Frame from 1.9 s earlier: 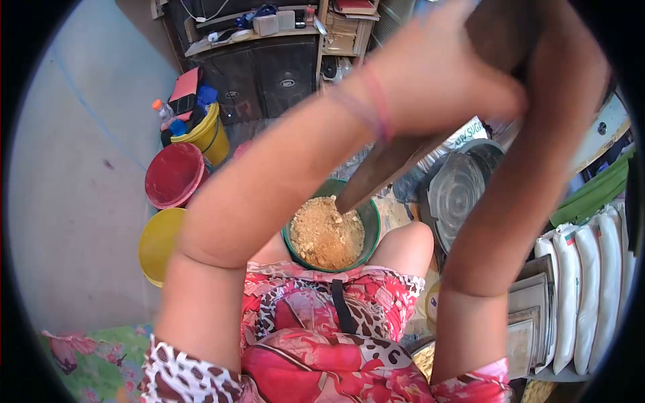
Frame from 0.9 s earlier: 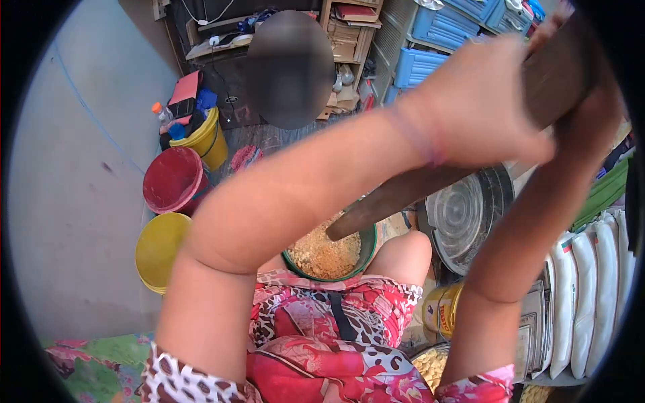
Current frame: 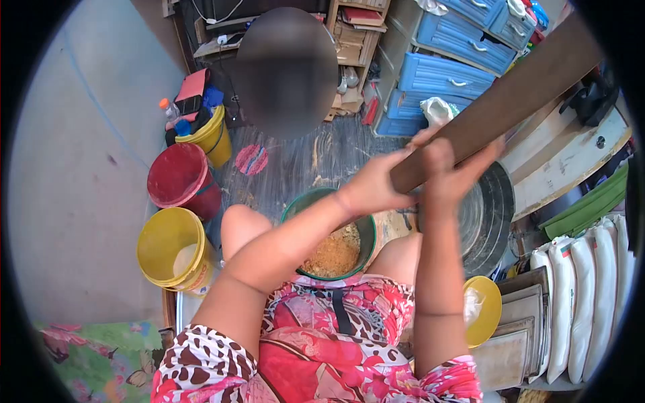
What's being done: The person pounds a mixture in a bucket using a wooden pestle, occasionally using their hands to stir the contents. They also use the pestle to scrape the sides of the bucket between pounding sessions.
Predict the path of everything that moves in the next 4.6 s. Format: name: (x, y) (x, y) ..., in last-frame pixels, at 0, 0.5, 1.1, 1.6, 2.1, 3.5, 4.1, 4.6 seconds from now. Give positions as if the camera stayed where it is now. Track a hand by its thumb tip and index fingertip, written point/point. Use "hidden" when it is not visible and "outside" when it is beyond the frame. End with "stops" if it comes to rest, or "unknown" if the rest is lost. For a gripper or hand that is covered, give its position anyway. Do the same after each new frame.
long wooden pestle: (482, 121) (442, 144) (509, 158) (440, 140) (471, 139) (443, 143) (521, 89) (432, 130)
left hand: (418, 200)/(421, 159) (369, 216)/(370, 190) (457, 214)/(463, 152) (355, 227)/(358, 198) (447, 193)/(457, 140) (349, 232)/(351, 210) (516, 155)/(490, 76) (353, 228)/(355, 205)
right hand: (429, 134)/(484, 118) (368, 188)/(402, 168) (544, 117)/(551, 91) (349, 194)/(380, 178) (476, 87)/(540, 73) (347, 199)/(371, 187) (551, 21)/outside (347, 198)/(369, 184)

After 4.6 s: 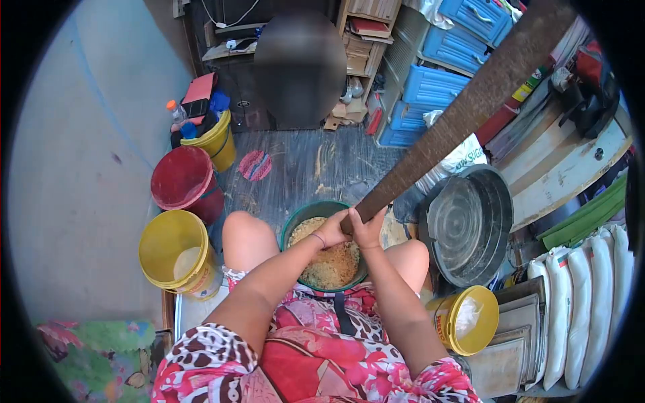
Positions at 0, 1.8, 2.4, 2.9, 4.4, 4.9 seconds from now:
long wooden pestle: (435, 143) (471, 138) (512, 236) (478, 187) (428, 158) (424, 148)
left hand: (356, 236)/(358, 214) (406, 209)/(407, 179) (434, 269)/(450, 227) (400, 240)/(405, 196) (306, 245)/(300, 226) (311, 277)/(310, 257)
right hand: (352, 207)/(374, 194) (436, 149)/(482, 132) (479, 242)/(523, 200) (371, 216)/(397, 194) (356, 197)/(395, 180) (347, 202)/(380, 185)

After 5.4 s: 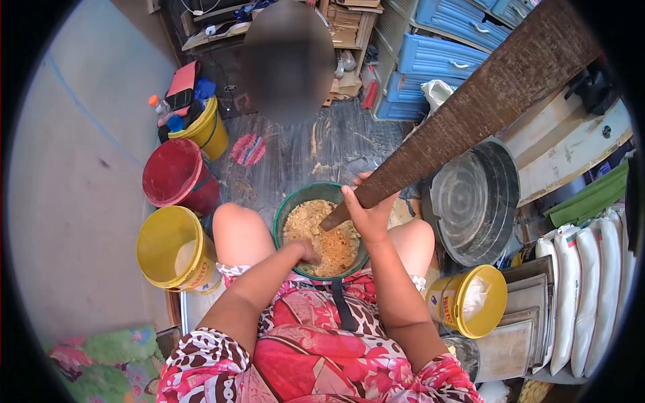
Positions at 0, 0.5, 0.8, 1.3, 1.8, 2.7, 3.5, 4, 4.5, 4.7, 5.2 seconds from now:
long wooden pestle: (443, 133) (444, 133) (443, 129) (434, 140) (433, 135) (440, 131) (397, 102) (461, 148) (451, 108) (435, 122) (473, 198)
left hand: (318, 264)/(308, 248) (321, 274)/(312, 253) (323, 274)/(316, 253) (331, 241)/(325, 232) (326, 233)/(320, 221) (303, 224)/(305, 220) (297, 209)/(295, 210) (296, 216)/(299, 210) stops
right hand: (347, 188)/(378, 173) (347, 188)/(378, 173) (344, 187)/(375, 172) (344, 188)/(369, 174) (343, 187)/(370, 173) (349, 196)/(375, 171) (416, 47)/(449, 31) (356, 181)/(399, 159) (431, 82)/(462, 56) (336, 195)/(367, 172) (424, 206)/(477, 153)

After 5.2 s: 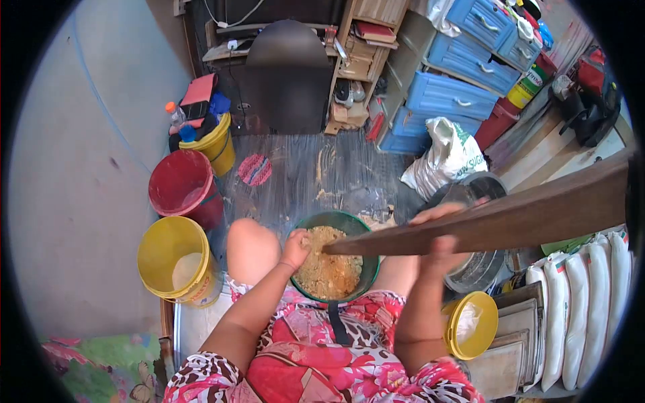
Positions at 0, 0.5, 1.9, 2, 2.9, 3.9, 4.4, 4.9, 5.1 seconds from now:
long wooden pestle: (479, 230) (469, 182) (453, 153) (465, 156) (441, 145) (443, 148) (540, 122) (418, 134) (431, 128)
left hand: (307, 242)/(309, 236) (311, 243)/(309, 234) (368, 241)/(367, 220) (380, 240)/(381, 217) (366, 241)/(365, 218) (364, 247)/(366, 222) (555, 168)/(545, 104) (359, 243)/(363, 223) (376, 227)/(377, 208)
right hand: (442, 235)/(482, 193) (439, 175)/(479, 162) (362, 222)/(389, 204) (371, 215)/(405, 197) (357, 218)/(380, 201) (356, 226)/(378, 206) unknown

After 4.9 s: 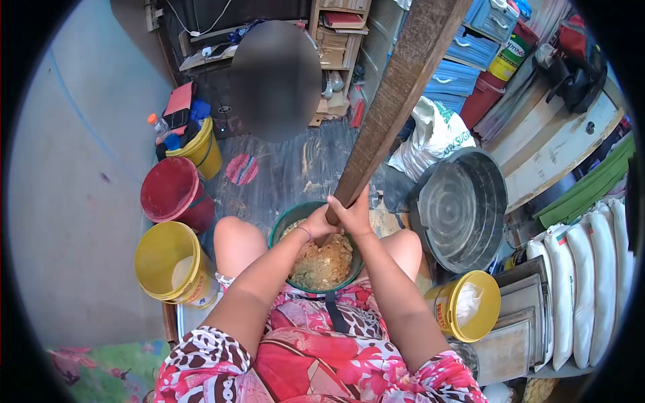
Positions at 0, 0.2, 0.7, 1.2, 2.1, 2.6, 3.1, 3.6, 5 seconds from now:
long wooden pestle: (388, 113) (397, 104) (433, 68) (431, 122) (434, 140) (464, 69) (416, 121) (480, 77) (427, 120)
left hand: (342, 229)/(344, 209) (354, 211)/(353, 192) (444, 110)/(449, 70) (355, 236)/(353, 209) (354, 234)/(356, 207) (491, 119)/(476, 55) (347, 227)/(350, 211) (495, 130)/(482, 65) (358, 223)/(357, 191)
right hand: (329, 196)/(353, 174) (331, 195)/(365, 173) outside (335, 206)/(366, 186) (337, 217)/(359, 198) unknown

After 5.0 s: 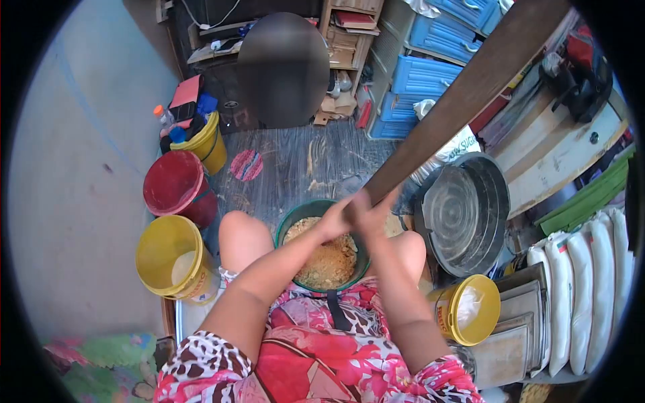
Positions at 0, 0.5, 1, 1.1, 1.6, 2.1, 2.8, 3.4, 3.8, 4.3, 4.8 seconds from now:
long wooden pestle: (438, 123) (474, 141) (450, 123) (429, 137) (446, 127) (422, 124) (416, 107) (371, 121) (358, 124) (353, 125) (362, 127)
left hand: (365, 223)/(366, 191) (383, 223)/(386, 194) (383, 206)/(384, 172) (349, 227)/(352, 203) (414, 204)/(425, 138) (358, 217)/(357, 195) (370, 202)/(365, 170) (360, 197)/(354, 164) (356, 192)/(350, 162) (350, 199)/(345, 173) (350, 206)/(345, 180)
right hand: (357, 185)/(396, 166) (404, 166)/(454, 141) (402, 141)/(442, 117) (347, 195)/(378, 177) (421, 101)/(491, 76) (344, 194)/(377, 173) (435, 207)/(404, 171) (377, 212)/(351, 209) (391, 211)/(357, 203) stops

